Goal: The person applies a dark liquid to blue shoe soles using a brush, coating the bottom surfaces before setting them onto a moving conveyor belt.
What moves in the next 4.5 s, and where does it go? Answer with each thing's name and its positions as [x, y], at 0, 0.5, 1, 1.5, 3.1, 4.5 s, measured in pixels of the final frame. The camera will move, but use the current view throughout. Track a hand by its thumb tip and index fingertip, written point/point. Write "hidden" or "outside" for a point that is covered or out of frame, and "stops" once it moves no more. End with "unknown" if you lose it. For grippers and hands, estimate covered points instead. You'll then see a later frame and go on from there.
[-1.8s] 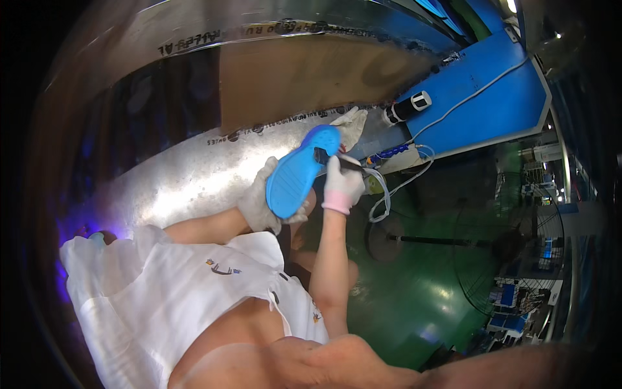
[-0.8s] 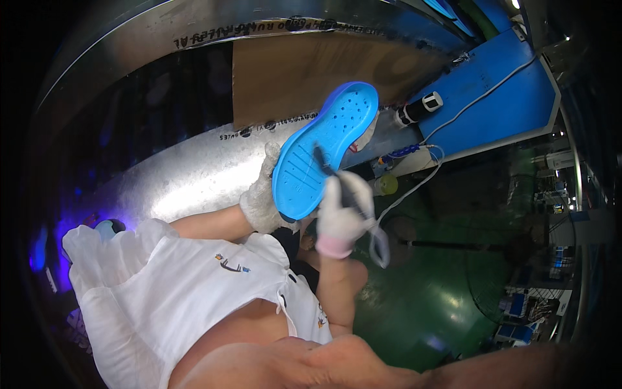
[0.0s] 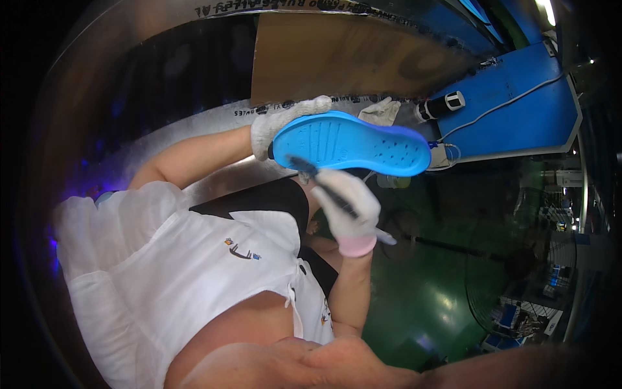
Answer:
black brush with feed tube: [323, 186] [329, 192] [341, 200] [368, 192] [339, 177] [327, 151]
blue shoe sole: [350, 144] [349, 158] [348, 145] [336, 125] hidden hidden
left hand: [320, 101]/[337, 128] [336, 113]/[348, 125] [322, 111]/[336, 110] [326, 67]/[329, 110] unknown
right hand: [317, 188]/[320, 176] [319, 196]/[319, 184] [331, 199]/[330, 186] [356, 196]/[361, 183] [335, 182]/[343, 168] [317, 142]/[325, 145]

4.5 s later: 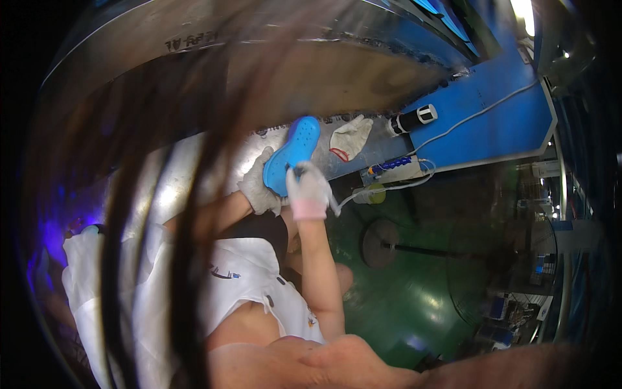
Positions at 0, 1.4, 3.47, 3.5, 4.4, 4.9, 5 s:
black brush with feed tube: [300, 176] [298, 205] [343, 194] [331, 191] [318, 203] [348, 212] [349, 208]
blue shoe sole: [293, 155] [325, 161] [336, 153] [328, 152] hidden hidden hidden
blue shoe sole: hidden hidden hidden hidden hidden [167, 53] [247, 108]
left hand: [270, 147]/[296, 159] [290, 128]/[314, 156] [300, 123]/[324, 151] [297, 122]/[323, 150] unknown
right hand: [290, 169]/[298, 170] [294, 209]/[300, 200] [326, 195]/[337, 188] [321, 192]/[332, 185] [316, 212]/[325, 199] [341, 210]/[347, 201] [344, 208]/[349, 201]

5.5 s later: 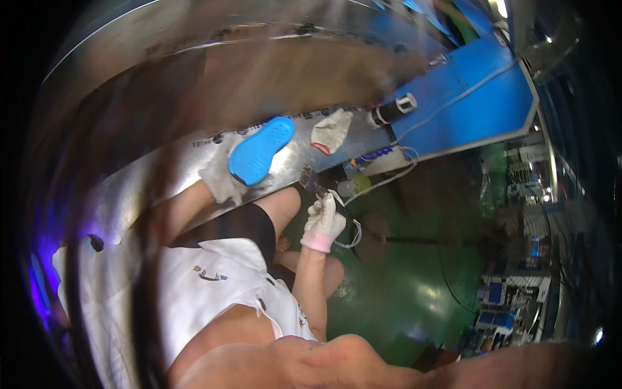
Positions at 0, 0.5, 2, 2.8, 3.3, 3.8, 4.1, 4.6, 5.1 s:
black brush with feed tube: [320, 193] [277, 192] [261, 215] [277, 216] [282, 219] [309, 230] [314, 243] [296, 205] [304, 225]
blue shoe sole: [261, 150] [275, 149] [302, 166] [297, 172] [287, 156] [279, 135] [220, 89] hidden hidden
left hand: [228, 138]/[257, 156] [236, 135]/[272, 136] [279, 119]/[298, 150] [287, 130]/[296, 136] [274, 116]/[272, 122] [246, 91]/[254, 102] [149, 40]/[216, 42] unknown
right hand: [327, 194]/[327, 190] [271, 191]/[277, 183] [260, 221]/[255, 207] [276, 224]/[274, 210] [282, 221]/[281, 207] [300, 225]/[302, 215] [291, 233]/[300, 222] [287, 210]/[296, 198] [287, 222]/[291, 207]

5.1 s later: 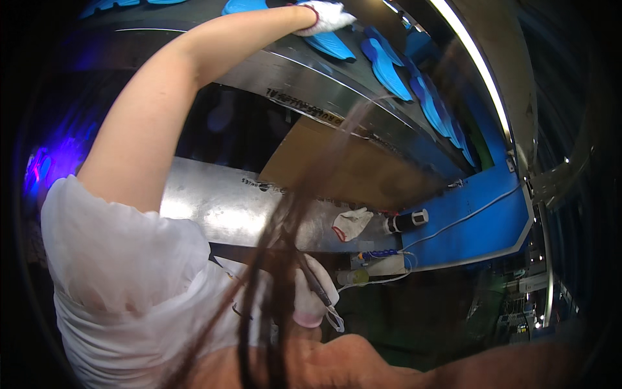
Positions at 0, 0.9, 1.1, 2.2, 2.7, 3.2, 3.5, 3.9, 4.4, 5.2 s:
black brush with feed tube: [311, 276] [324, 268] [330, 260] [302, 236] [337, 243] [296, 247] [295, 253] [294, 256] [305, 257] [318, 271]
blue shoe sole: hidden outside outside [297, 216] [318, 221] [322, 213] [324, 232] [323, 243] [321, 234] [320, 222]
left hand: [344, 29]/[350, 22] [175, 2]/[172, 0] [193, 12]/[189, 4] [280, 200]/[301, 223] [293, 200]/[322, 223] [301, 185]/[326, 209] [313, 199]/[323, 224] [333, 212]/[325, 234] [327, 212]/[329, 225] [306, 207]/[330, 200]
right hand: [298, 269]/[308, 258] [308, 263]/[317, 256] [321, 263]/[324, 256] [296, 226]/[301, 232] [325, 237]/[331, 236] [288, 246]/[300, 239] [291, 252]/[300, 243] [290, 258]/[294, 245] [302, 263]/[306, 251] [318, 272]/[323, 261]

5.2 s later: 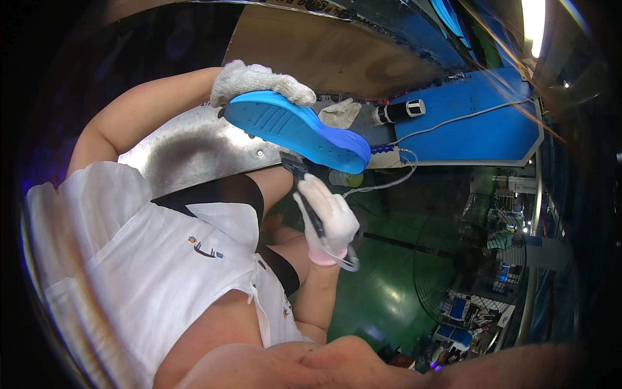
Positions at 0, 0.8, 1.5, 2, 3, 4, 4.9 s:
black brush with feed tube: [305, 194] [327, 170] [329, 181] [309, 177] [330, 177] [313, 159] [303, 166]
blue shoe sole: [297, 131] [313, 134] hidden hidden hidden hidden hidden
blue shoe sole: hidden hidden hidden hidden [264, 121] [287, 138] [300, 113]
left hand: [275, 117]/[305, 101] [282, 100]/[314, 128] unknown
right hand: [306, 195]/[310, 182] [320, 161]/[333, 158] [332, 192]/[336, 177] [303, 181]/[312, 169] [339, 179]/[333, 175] [295, 154]/[300, 152] [286, 160]/[294, 158]

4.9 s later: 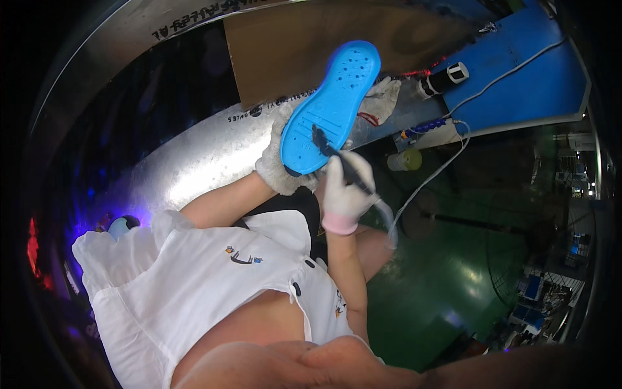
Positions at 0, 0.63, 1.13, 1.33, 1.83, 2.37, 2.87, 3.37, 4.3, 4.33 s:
black brush with feed tube: [342, 163] [303, 187] [320, 186] [333, 178] [354, 184] [371, 193] [345, 177] [369, 178] [316, 145] [311, 154]
blue shoe sole: [329, 108] [339, 149] [339, 140] [339, 137] [336, 122] [150, 24] hidden hidden hidden hidden
blue shoe sole: hidden hidden hidden hidden hidden hidden hidden [87, 48] [305, 127] [304, 128]
left hand: [278, 105]/[329, 105] [321, 106]/[333, 129] [310, 119]/[335, 111] [305, 118]/[333, 104] [295, 105]/[323, 86] [99, 53]/[174, 13] unknown
right hand: [323, 161]/[331, 157] [303, 187]/[304, 174] [323, 192]/[323, 180] [332, 189]/[332, 176] [350, 190]/[351, 177] [358, 198]/[374, 182] [341, 188]/[345, 171] [362, 177]/[366, 167] [309, 142]/[318, 142] [305, 152]/[315, 149]

